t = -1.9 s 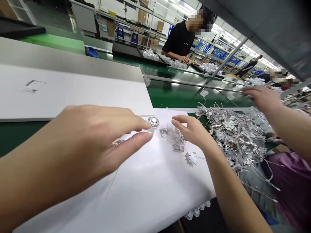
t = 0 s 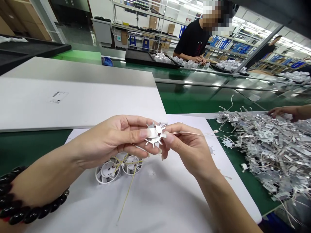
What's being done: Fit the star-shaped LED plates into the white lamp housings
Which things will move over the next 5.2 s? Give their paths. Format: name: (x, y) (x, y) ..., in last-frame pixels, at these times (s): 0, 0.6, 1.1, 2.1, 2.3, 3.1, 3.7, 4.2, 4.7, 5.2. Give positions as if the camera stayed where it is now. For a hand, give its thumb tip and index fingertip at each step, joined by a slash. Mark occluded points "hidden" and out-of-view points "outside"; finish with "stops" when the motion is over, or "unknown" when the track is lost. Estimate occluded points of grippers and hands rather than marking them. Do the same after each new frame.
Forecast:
white round lamp housing: (132, 164) (132, 164) (132, 164) (132, 164) (132, 164) (132, 164) (132, 164) (132, 164) (132, 164) (166, 179)
star-shaped LED plate with wires: (155, 135) (156, 133) (152, 140) (157, 131) (159, 135) (156, 133) (154, 136) (153, 138) (126, 203) (175, 208)
left hand: (164, 131)/(165, 127) (161, 133)/(159, 128) (159, 138)/(154, 136) (159, 139)/(159, 127) (156, 136)/(162, 130) (157, 137)/(158, 132) (157, 141)/(157, 130) (156, 143)/(153, 133) (150, 127)/(148, 128) (159, 183)/(162, 179)
right hand: (159, 133)/(160, 137) (157, 133)/(161, 140) (154, 139)/(155, 146) (153, 144)/(162, 131) (150, 149)/(164, 125) (158, 137)/(159, 128) (159, 130)/(160, 145) (152, 138)/(158, 144) (130, 193)/(128, 206) (176, 197)/(177, 203)

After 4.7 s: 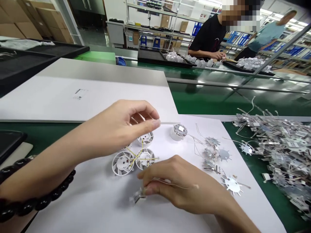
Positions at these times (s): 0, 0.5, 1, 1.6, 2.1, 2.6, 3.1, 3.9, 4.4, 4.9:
white round lamp housing: (145, 159) (177, 178) (177, 180) (179, 180) (176, 181) (177, 180) (179, 181) (180, 182) stops
star-shaped LED plate with wires: (139, 195) (189, 208) (203, 203) (182, 178) (179, 178) (178, 178) (179, 179) (180, 180) (181, 180) (182, 182)
left hand: (167, 124)/(164, 125) (170, 181)/(174, 177) (174, 187)/(175, 179) (181, 179)/(179, 173) (179, 186)/(181, 176) (176, 181)/(183, 175) (181, 183)/(183, 176) unknown
right hand: (145, 186)/(144, 198) (191, 197)/(191, 203) (205, 193)/(208, 201) (190, 174)/(197, 188) (188, 177)/(196, 191) (196, 183)/(186, 184) (189, 178)/(195, 196) (189, 176)/(190, 193) (190, 178)/(190, 191) (192, 180)/(191, 194)

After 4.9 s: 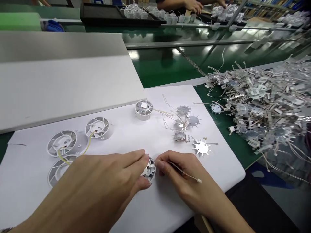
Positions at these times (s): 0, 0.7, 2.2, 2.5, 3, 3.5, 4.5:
white round lamp housing: (145, 171) (148, 170) (150, 208) hidden hidden hidden (132, 130)
star-shaped LED plate with wires: (148, 168) (150, 171) hidden hidden hidden hidden (119, 133)

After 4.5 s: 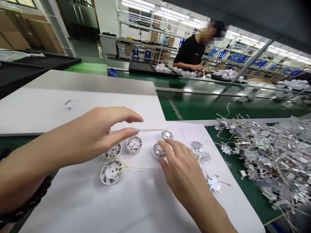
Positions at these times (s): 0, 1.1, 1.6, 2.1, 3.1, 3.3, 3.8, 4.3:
white round lamp housing: (134, 144) (161, 177) (160, 183) (158, 191) stops
star-shaped LED plate with wires: (214, 185) (214, 185) (215, 183) (224, 190) (171, 176) (170, 172) (170, 172) (174, 180)
left hand: (138, 130)/(142, 124) (155, 184)/(160, 185) unknown
right hand: (162, 159)/(154, 146) (178, 200)/(164, 207) (208, 176)/(205, 176) (215, 167)/(211, 176) (201, 162)/(193, 178) (200, 159)/(193, 173) (186, 173)/(178, 161) (179, 182)/(183, 194)

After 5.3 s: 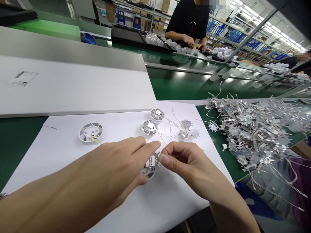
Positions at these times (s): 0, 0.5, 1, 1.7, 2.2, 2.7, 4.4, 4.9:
white round lamp housing: (147, 170) (146, 171) (145, 172) (144, 174) (147, 170) hidden (151, 144) (151, 144)
star-shaped LED plate with wires: (152, 162) (148, 169) (145, 170) (145, 172) (146, 171) (147, 170) (151, 143) (151, 143)
star-shaped LED plate with wires: (185, 136) (185, 136) (185, 136) (185, 136) (185, 136) (185, 136) (185, 136) (185, 145)
left hand: (144, 172)/(157, 157) (143, 175)/(142, 168) unknown
right hand: (150, 158)/(165, 170) (147, 162)/(161, 173) (151, 164)/(158, 177) (152, 166)/(156, 178) (164, 169)/(154, 178) (163, 172)/(153, 171) (162, 174)/(168, 189) (186, 140)/(188, 149)

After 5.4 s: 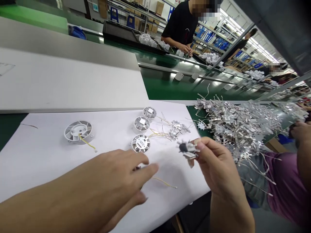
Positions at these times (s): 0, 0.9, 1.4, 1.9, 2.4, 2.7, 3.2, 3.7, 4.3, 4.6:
star-shaped LED plate with wires: (188, 150) (154, 155) (157, 175) (156, 175) (156, 171) (155, 167) (155, 169) (154, 167) (154, 165) (155, 171)
right hand: (191, 139)/(190, 151) (189, 129)/(182, 125) (179, 132)/(167, 133) (174, 134)/(169, 136) (181, 134)/(177, 135) (184, 133)/(181, 137) (181, 131)/(175, 135) (182, 132)/(178, 136) (184, 137)/(183, 137) (185, 133)/(181, 134)

